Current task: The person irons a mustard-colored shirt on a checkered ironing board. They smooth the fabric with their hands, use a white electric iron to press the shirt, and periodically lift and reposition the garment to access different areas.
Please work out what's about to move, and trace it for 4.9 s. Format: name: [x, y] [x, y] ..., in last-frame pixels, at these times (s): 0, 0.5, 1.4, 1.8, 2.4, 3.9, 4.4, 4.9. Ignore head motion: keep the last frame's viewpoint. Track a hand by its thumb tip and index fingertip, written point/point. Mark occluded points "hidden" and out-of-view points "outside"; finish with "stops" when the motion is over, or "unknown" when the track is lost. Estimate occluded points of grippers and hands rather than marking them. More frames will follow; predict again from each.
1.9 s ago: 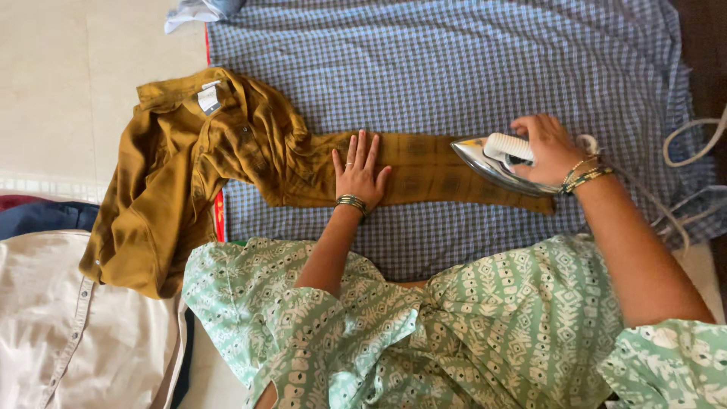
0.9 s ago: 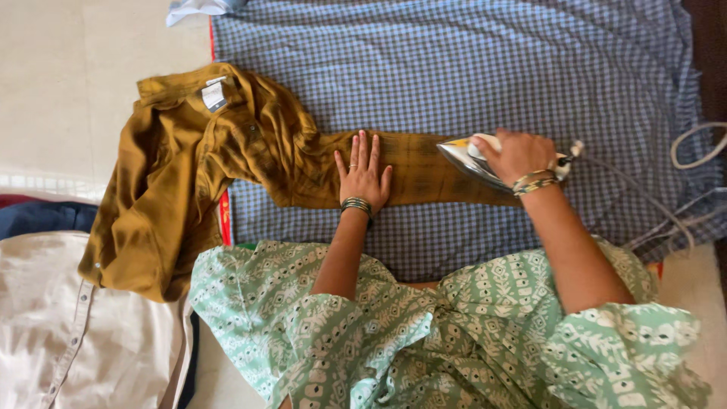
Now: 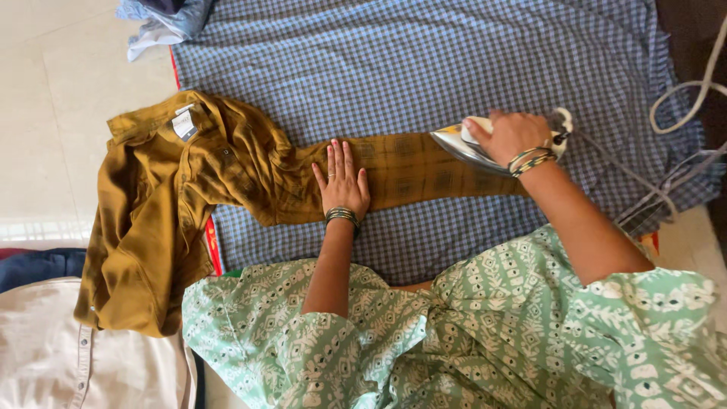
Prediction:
white electric iron: [496, 144] [517, 155] [449, 166] [444, 164] [443, 192] [394, 173] [382, 148] [419, 171]
left hand: [361, 170]/[343, 143] [361, 171]/[342, 145] [330, 164]/[327, 136] [353, 153]/[350, 149] [347, 139]/[352, 129] [301, 152]/[287, 126] [296, 149]/[276, 126] [321, 135]/[322, 115]
right hand: [467, 124]/[497, 126] [500, 134]/[529, 139] [418, 152]/[451, 150] [431, 148]/[458, 148] [418, 192]/[444, 181] [365, 168]/[394, 159] [351, 135]/[386, 136] [391, 162]/[422, 157]

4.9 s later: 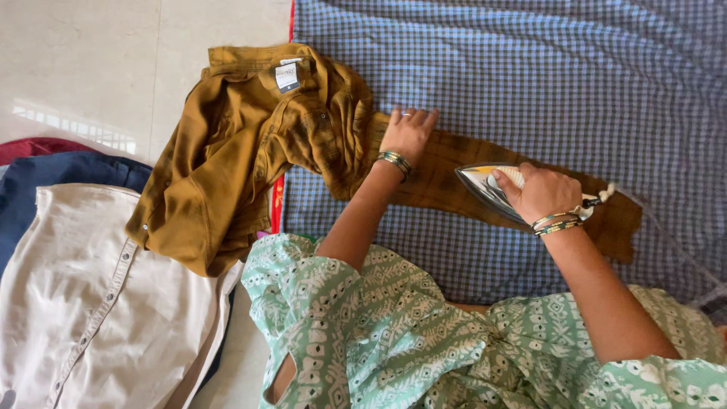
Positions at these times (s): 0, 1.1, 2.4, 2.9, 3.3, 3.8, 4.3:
white electric iron: [518, 193] [500, 170] [546, 181] [526, 174] [479, 166] [641, 211] [644, 220]
left hand: [419, 128]/[426, 108] [415, 121]/[423, 103] [421, 141]/[413, 113] [418, 137]/[408, 108] [411, 135]/[401, 108] [411, 135]/[401, 106] [500, 172]/[497, 139]
right hand: [493, 176]/[524, 180] [472, 152]/[507, 158] [526, 154]/[561, 167] [514, 144]/[543, 162] [475, 137]/[495, 151] [651, 168]/[666, 193] [650, 181]/[667, 201]

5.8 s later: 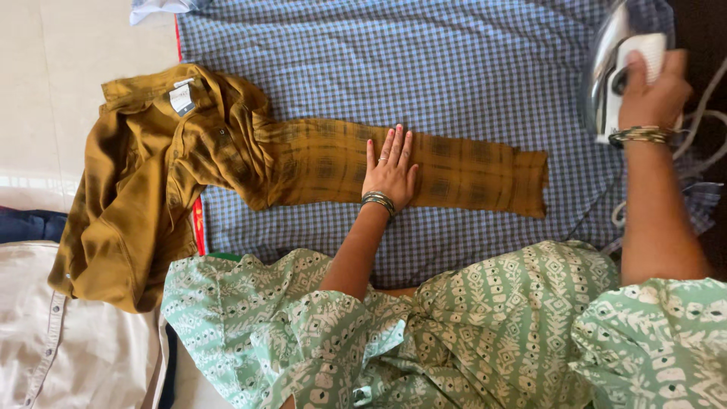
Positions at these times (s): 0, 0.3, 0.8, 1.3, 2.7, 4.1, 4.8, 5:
white electric iron: [630, 77] [622, 70] [590, 71] stops
mustard plaid shirt: [224, 159] [224, 159] [224, 159] [236, 157] [270, 165] [261, 159] stops
left hand: [415, 165]/[407, 132] [415, 162]/[408, 128] [426, 166]/[414, 133] [312, 201]/[296, 161] [381, 209]/[393, 192] [337, 117]/[343, 113] [375, 137]/[382, 110] [394, 171]/[393, 137]
right hand: [629, 68]/[648, 67] [627, 101]/[646, 83] [533, 160]/[580, 164] [551, 137]/[570, 134] [481, 196]/[491, 184] [471, 140]/[474, 136] [433, 156]/[429, 125] [430, 163]/[437, 128]

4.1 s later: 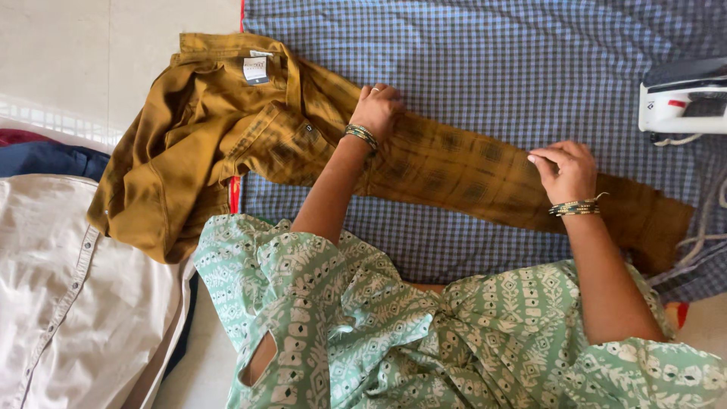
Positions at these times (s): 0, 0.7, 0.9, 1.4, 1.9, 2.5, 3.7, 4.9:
white electric iron: [685, 101] [685, 101] [685, 101] [691, 99] [606, 117] [437, 216] [395, 190] [380, 173]
left hand: [396, 112]/[402, 109] [431, 139]/[444, 112] [446, 175]/[451, 142] [419, 157]/[414, 126] [367, 195]/[362, 192] [366, 179]/[360, 182] [354, 174]/[348, 173] [366, 175]/[339, 177]
right hand: [532, 157]/[536, 153] [490, 167]/[493, 135] [484, 173]/[496, 139] [642, 136]/[702, 126] [604, 129]/[628, 125] [431, 202]/[456, 188] [385, 181]/[414, 167] [384, 155]/[411, 153]

